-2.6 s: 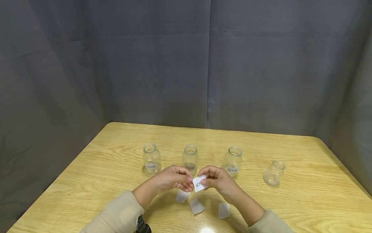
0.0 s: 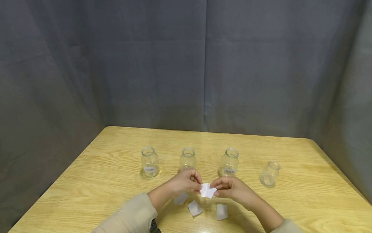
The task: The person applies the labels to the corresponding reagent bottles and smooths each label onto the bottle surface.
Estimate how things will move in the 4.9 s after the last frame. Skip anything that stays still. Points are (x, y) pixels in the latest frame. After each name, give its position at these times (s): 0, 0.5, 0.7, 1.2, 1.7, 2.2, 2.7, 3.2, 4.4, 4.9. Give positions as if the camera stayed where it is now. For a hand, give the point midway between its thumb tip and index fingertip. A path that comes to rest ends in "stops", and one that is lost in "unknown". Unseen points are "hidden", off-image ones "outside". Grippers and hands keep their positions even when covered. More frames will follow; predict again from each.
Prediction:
white label with handwritten text: (211, 192) (226, 190) (229, 191) (237, 192) (241, 194) (255, 188) (264, 182) (272, 184) (272, 180) (271, 181)
left hand: (202, 182) (209, 184) (209, 183) (217, 180) (234, 185) (246, 181) (255, 175) (262, 179) (262, 174) (262, 174)
right hand: (212, 185) (225, 184) (229, 184) (234, 184) (239, 185) (255, 182) (263, 179) (269, 179) stops

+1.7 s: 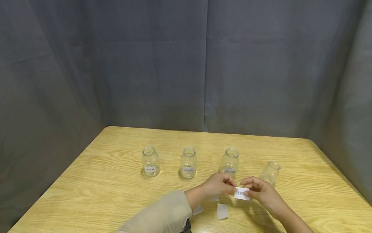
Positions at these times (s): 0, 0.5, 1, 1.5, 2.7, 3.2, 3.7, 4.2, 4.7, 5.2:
white label with handwritten text: (242, 194) (255, 187) (264, 182) (272, 184) (271, 180) (271, 180) (269, 181) stops
left hand: (235, 185) (246, 180) (255, 175) (262, 178) (262, 174) (262, 173) (261, 173) (262, 172) (260, 174) (259, 172)
right hand: (240, 184) (255, 182) (264, 178) (269, 179) (271, 177) (270, 177) (270, 175) (267, 175) stops

